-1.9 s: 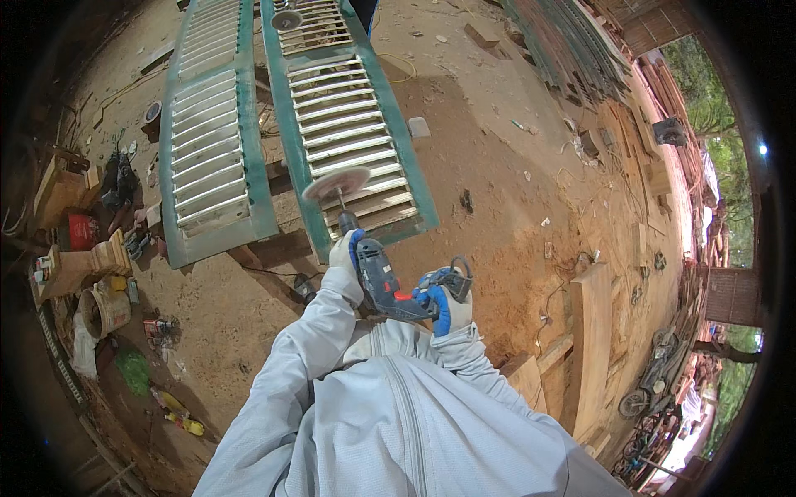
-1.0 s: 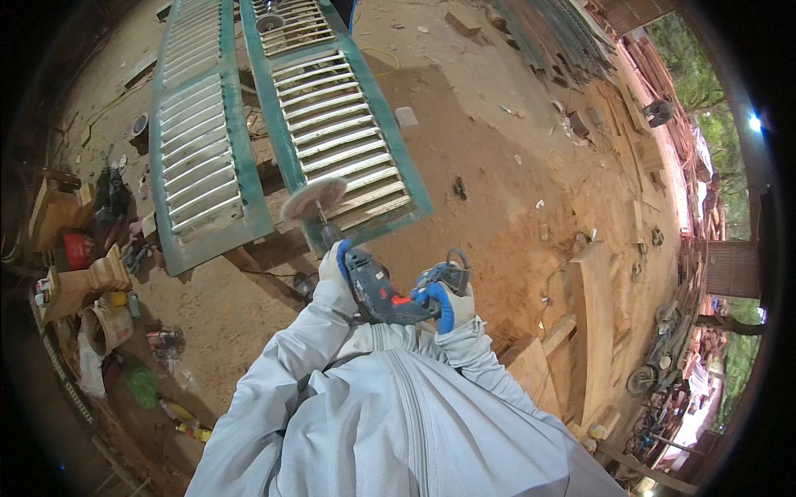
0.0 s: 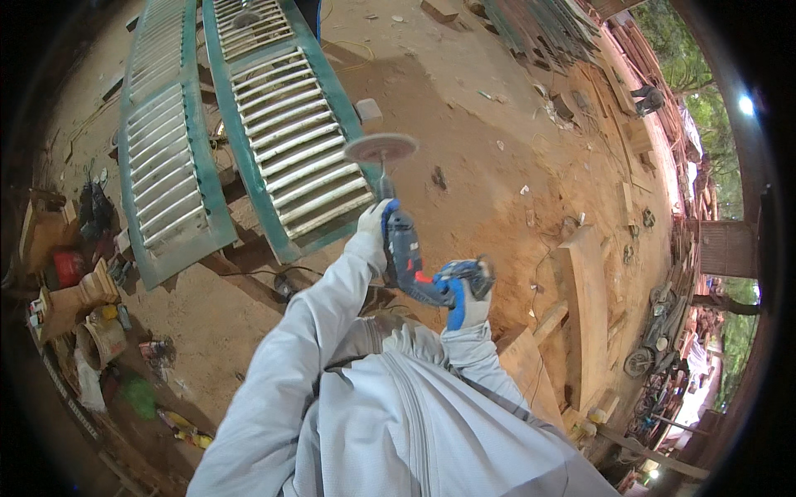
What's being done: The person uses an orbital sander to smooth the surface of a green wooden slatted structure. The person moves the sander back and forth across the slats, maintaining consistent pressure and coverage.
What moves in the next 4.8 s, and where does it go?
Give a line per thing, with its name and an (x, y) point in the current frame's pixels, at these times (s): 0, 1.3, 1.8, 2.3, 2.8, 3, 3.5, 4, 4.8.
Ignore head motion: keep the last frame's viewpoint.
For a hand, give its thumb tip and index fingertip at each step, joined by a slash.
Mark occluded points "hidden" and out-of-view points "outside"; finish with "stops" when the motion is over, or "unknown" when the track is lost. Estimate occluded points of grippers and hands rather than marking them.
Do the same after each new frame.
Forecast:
power drill with sanding disc: (402, 246) (379, 238) (350, 247) (341, 265) (395, 258) (402, 257) (346, 251) (349, 249) (374, 247)
left hand: (382, 202)/(391, 211) (354, 200)/(371, 213) (321, 213)/(337, 221) (317, 225)/(327, 232) (383, 221)/(387, 226) (386, 220)/(390, 224) (321, 219)/(330, 223) (329, 216)/(339, 221) (352, 210)/(360, 217)
right hand: (448, 275)/(458, 263) (425, 256)/(434, 232) (395, 254)/(402, 228) (394, 282)/(399, 262) (443, 289)/(448, 277) (450, 287)/(456, 273) (386, 269)/(393, 242) (396, 255)/(400, 237) (428, 267)/(434, 257)

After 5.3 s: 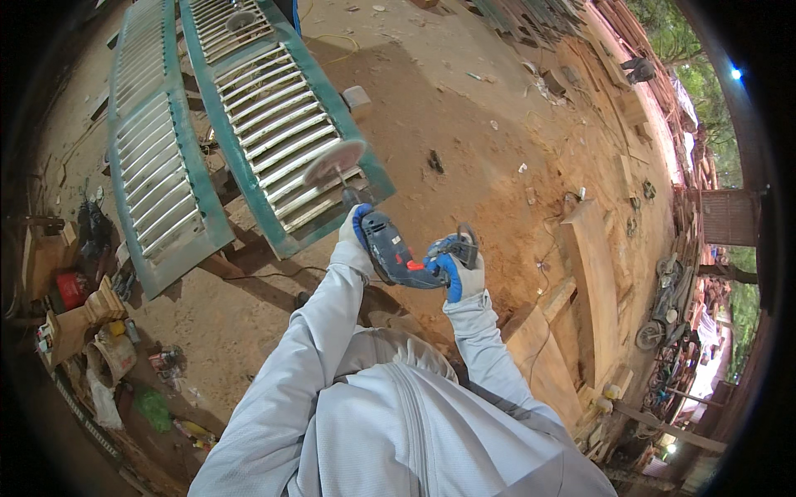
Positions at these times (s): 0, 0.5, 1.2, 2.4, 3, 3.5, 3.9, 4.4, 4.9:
power drill with sanding disc: (387, 242) (374, 246) (349, 267) (407, 263) (376, 269) (360, 279) (359, 293) (355, 299) (398, 260)
left hand: (363, 205)/(371, 213) (352, 210)/(361, 218) (328, 230)/(339, 235) (392, 219)/(397, 228) (358, 231)/(365, 240) (340, 240)/(349, 248) (338, 252)/(344, 259) (333, 255)/(340, 261) (380, 217)/(390, 228)
right hand: (439, 254)/(444, 240) (418, 256)/(424, 239) (395, 279)/(402, 261) (451, 294)/(462, 282) (418, 290)/(425, 275) (401, 298)/(409, 282) (404, 321)/(410, 306) (406, 326)/(414, 310) (448, 288)/(455, 277)

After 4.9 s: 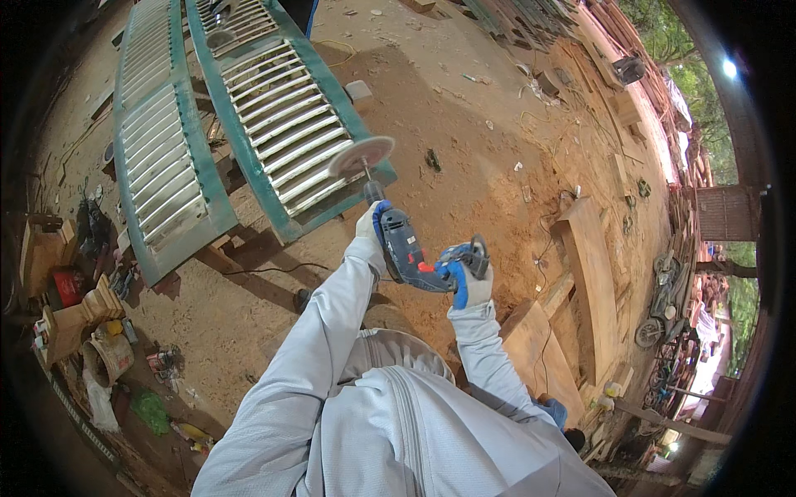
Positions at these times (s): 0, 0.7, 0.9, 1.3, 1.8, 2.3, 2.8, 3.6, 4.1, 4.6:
power drill with sanding disc: (400, 241) (393, 262) (385, 271) (383, 262) (406, 239) (377, 252) (325, 264) (86, 326) (58, 296) (93, 167)
left hand: (382, 202)/(392, 213) (372, 226)/(377, 231) (359, 235)/(364, 240) (359, 227)/(366, 234) (387, 204)/(390, 209) (349, 219)/(357, 226) (295, 236)/(303, 240) (85, 311)/(90, 314) (59, 281)/(63, 281) (102, 146)/(104, 148)
right hand: (451, 264)/(457, 253) (445, 287)/(454, 268) (437, 292)/(443, 281) (435, 286)/(441, 275) (452, 262)/(457, 250) (423, 264)/(427, 250) (386, 271)/(386, 257) (84, 333)/(83, 317) (54, 304)/(53, 286) (94, 172)/(100, 154)

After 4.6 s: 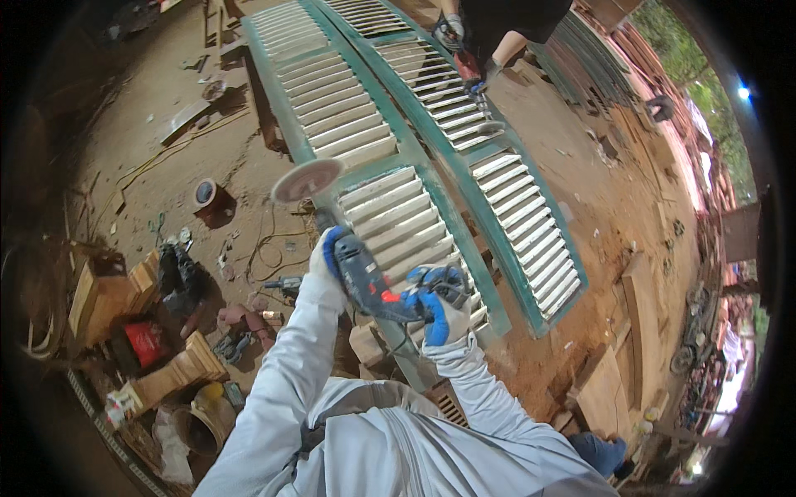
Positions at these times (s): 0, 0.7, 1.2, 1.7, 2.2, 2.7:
power drill with sanding disc: (359, 271) (385, 223) (381, 223) (399, 221) (417, 208) (427, 201)
left hand: (336, 229)/(348, 236) (374, 191)/(384, 201) (368, 191)/(377, 201) (384, 194)/(390, 200) (404, 177)/(412, 185) (405, 180)/(414, 183)
right hand: (420, 296)/(429, 274) (433, 233)/(448, 217) (434, 231)/(443, 221) (453, 219)/(458, 211) (468, 214)/(473, 205) (468, 197)/(475, 180)

